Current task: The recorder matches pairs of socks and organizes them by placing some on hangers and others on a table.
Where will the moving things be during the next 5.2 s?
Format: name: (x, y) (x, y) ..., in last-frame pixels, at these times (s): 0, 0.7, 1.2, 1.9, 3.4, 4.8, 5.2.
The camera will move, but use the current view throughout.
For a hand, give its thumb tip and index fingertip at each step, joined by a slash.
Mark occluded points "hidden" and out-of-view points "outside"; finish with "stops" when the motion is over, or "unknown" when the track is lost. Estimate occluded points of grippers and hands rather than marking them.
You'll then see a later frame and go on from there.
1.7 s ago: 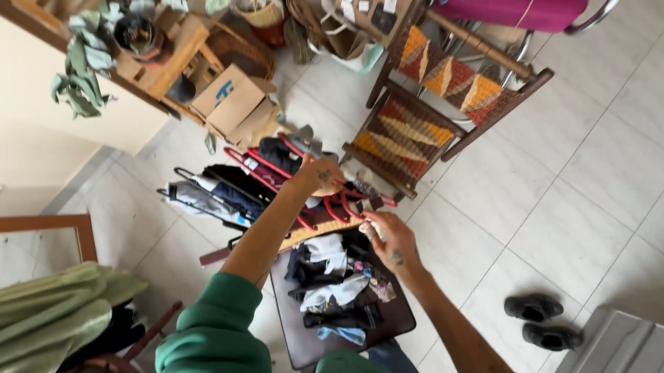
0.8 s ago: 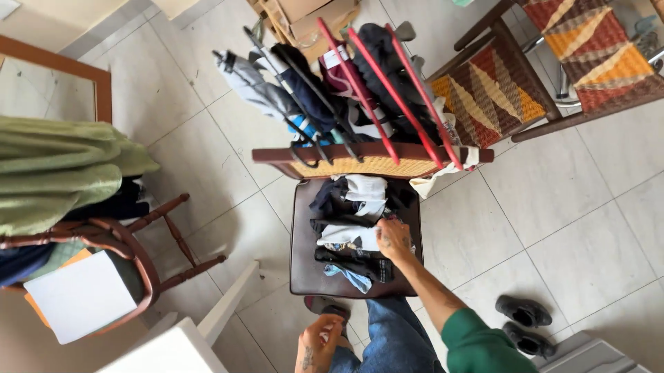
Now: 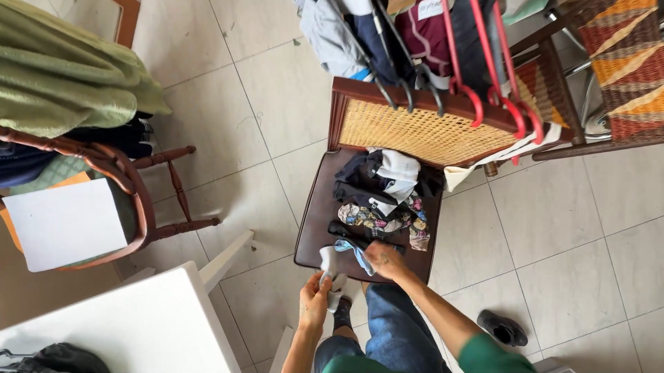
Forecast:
black sock with white stripes: (358, 235) (358, 235) (391, 231) outside outside outside outside
black sock with white stripes: hidden hidden (392, 212) (233, 307) outside stops
white sock with dark trim: (332, 271) (350, 245) (347, 276) (365, 240) stops
left hand: (328, 278)/(332, 276) (349, 265)/(347, 250) (348, 278)/(347, 274) (252, 348)/(273, 330) outside outside outside
right hand: (362, 255)/(367, 253) (391, 236)/(392, 222) (414, 223)/(414, 211) (259, 360)/(247, 325) outside outside outside

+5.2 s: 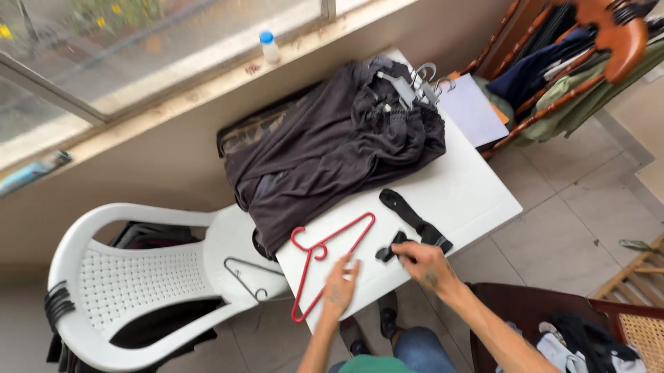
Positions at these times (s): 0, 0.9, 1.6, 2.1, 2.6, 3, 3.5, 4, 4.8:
red plastic hanger: (327, 257) (327, 257) (327, 257) (327, 257) (327, 257) (327, 257) (327, 257) (327, 257) (355, 223)
black sock with white stripes: (392, 248) (416, 287) (428, 277) (445, 278) (467, 314) (446, 292) (441, 288) (339, 285) (351, 276)
left hand: (358, 263)/(350, 254) (405, 277)/(399, 278) (408, 282)/(408, 265) (408, 276)/(408, 283) (467, 321)/(470, 323) (452, 300)/(448, 304) (369, 292)/(372, 289) (331, 275)/(326, 269) (328, 281)/(326, 276)
right hand: (403, 255)/(396, 245) (433, 300)/(426, 281) (431, 321)/(424, 297) (443, 300)/(438, 288) (481, 241)/(476, 283) (468, 264)/(450, 277) (487, 251)/(484, 248) (340, 289)/(344, 283) (348, 263)/(354, 260)

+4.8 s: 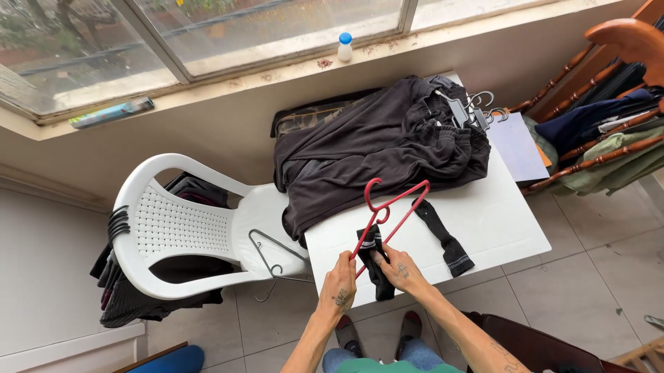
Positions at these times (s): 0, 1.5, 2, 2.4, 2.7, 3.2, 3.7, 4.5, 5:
red plastic hanger: (387, 218) (374, 232) (362, 224) stops
black sock with white stripes: (376, 261) (361, 270) stops
black sock with white stripes: (443, 237) (440, 234) (445, 274) (427, 266) (444, 272) (443, 284) (437, 288) (448, 298) (453, 291)
left hand: (353, 261)/(351, 257) (337, 255)/(335, 254) (360, 243)/(348, 234) (424, 274)/(424, 269) (421, 274)/(423, 272) (440, 285)/(428, 282) (423, 282)/(428, 264) (432, 291)/(436, 273) (434, 279)/(430, 270)
right hand: (372, 252)/(376, 253) (453, 277)/(451, 261) (444, 276)/(446, 277) (464, 278)/(457, 270) (445, 289)/(444, 273) (454, 292)/(451, 280) (437, 310)/(438, 305) (447, 306)/(454, 305) (447, 299)/(455, 306)

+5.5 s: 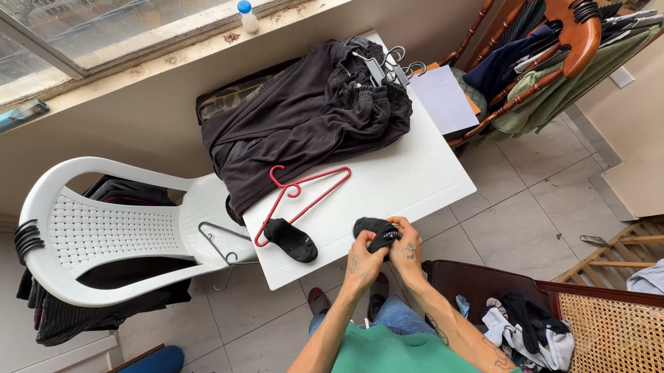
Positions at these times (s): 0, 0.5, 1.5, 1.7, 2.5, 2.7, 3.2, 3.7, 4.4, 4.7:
red plastic hanger: (301, 199) (301, 199) (301, 199) (301, 199) (301, 199) (308, 198) (331, 173) (334, 158) (347, 162) (349, 152)
black sock with white stripes: (292, 240) (292, 240) (292, 240) (292, 240) (292, 240) (292, 240) (294, 219) (295, 250) (306, 239) (300, 232)
black sock with white stripes: (377, 232) (379, 250) (387, 226) (390, 222) (326, 228) (340, 233) (337, 218) (329, 210) (332, 215) (328, 197)
left hand: (384, 246)/(378, 242) (362, 242)/(364, 226) (328, 245)/(328, 239) (329, 244)/(333, 242) (285, 205)/(271, 199) (284, 217)/(274, 216) (295, 204)/(294, 203) (291, 201)/(290, 203) stops
right hand: (392, 234)/(390, 222) (384, 254)/(376, 245) (443, 194)/(436, 202) (455, 183)/(449, 190) (332, 227)/(337, 230) (347, 226)/(345, 218) (341, 204)/(336, 202) (307, 186)/(320, 172) (323, 209)/(321, 194) (393, 202)/(383, 207)

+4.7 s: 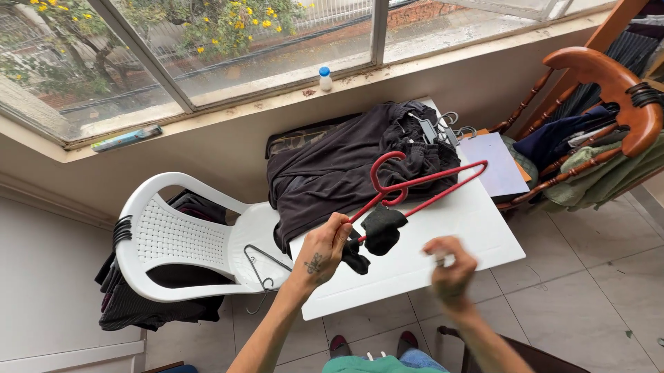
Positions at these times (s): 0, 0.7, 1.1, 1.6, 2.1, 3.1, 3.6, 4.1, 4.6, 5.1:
red plastic hanger: (405, 193) (421, 286) (418, 306) (429, 277) (395, 248) (406, 255) (348, 216) (340, 205) stops
black sock with white stripes: (355, 256) (349, 294) (359, 245) (355, 291) (332, 299) (369, 298) (327, 257) (317, 247) stops
black sock with white stripes: (382, 229) (378, 303) (390, 287) (388, 296) (370, 293) (389, 293) (345, 244) (338, 238) stops
left hand: (350, 224)/(347, 227) (382, 269)/(353, 257) (384, 293)/(346, 282) (382, 250)/(366, 247) (364, 248)/(339, 256) (377, 257)/(373, 256) (326, 215)/(324, 214) (463, 311)/(459, 309) outside outside
right hand: (441, 244)/(431, 247) (350, 246)/(343, 255) (350, 209)/(354, 218) (353, 267)/(350, 259) (455, 193)/(461, 203) (397, 295)/(401, 275) (431, 325)/(437, 316) outside outside outside

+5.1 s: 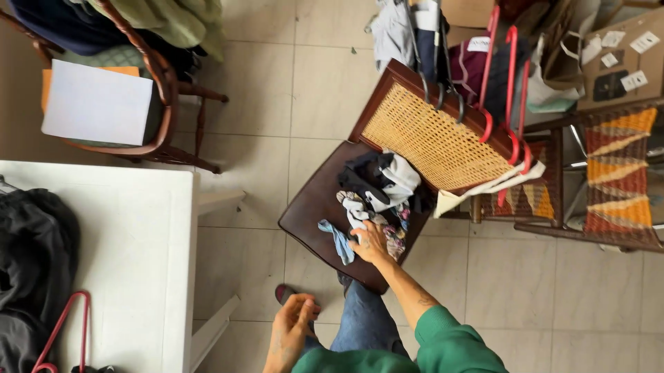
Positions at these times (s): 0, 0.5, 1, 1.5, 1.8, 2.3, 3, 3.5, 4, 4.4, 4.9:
white sock with dark trim: (357, 214) (329, 241) (289, 273) (253, 312) (236, 313) (271, 316) (252, 326) (254, 312) (252, 324) (251, 329) (273, 343)
left hand: (310, 299)/(315, 298) (306, 288)/(316, 287) (322, 266)/(318, 238) (255, 307)/(254, 288) (253, 322)/(240, 302) (275, 318)/(263, 315) (251, 311)/(246, 314) (276, 303)/(271, 294) (258, 311)/(246, 304) (242, 312)/(239, 312) (275, 334)/(290, 321)
right hand: (349, 235)/(353, 227) (346, 250)/(351, 245) (354, 267)/(346, 276) (272, 305)/(272, 291) (271, 302)/(272, 290) (302, 289)/(299, 286) (284, 316)/(267, 298) (289, 277)/(287, 275) (279, 327)/(280, 310) (273, 325)/(274, 317) (284, 288)/(285, 284)

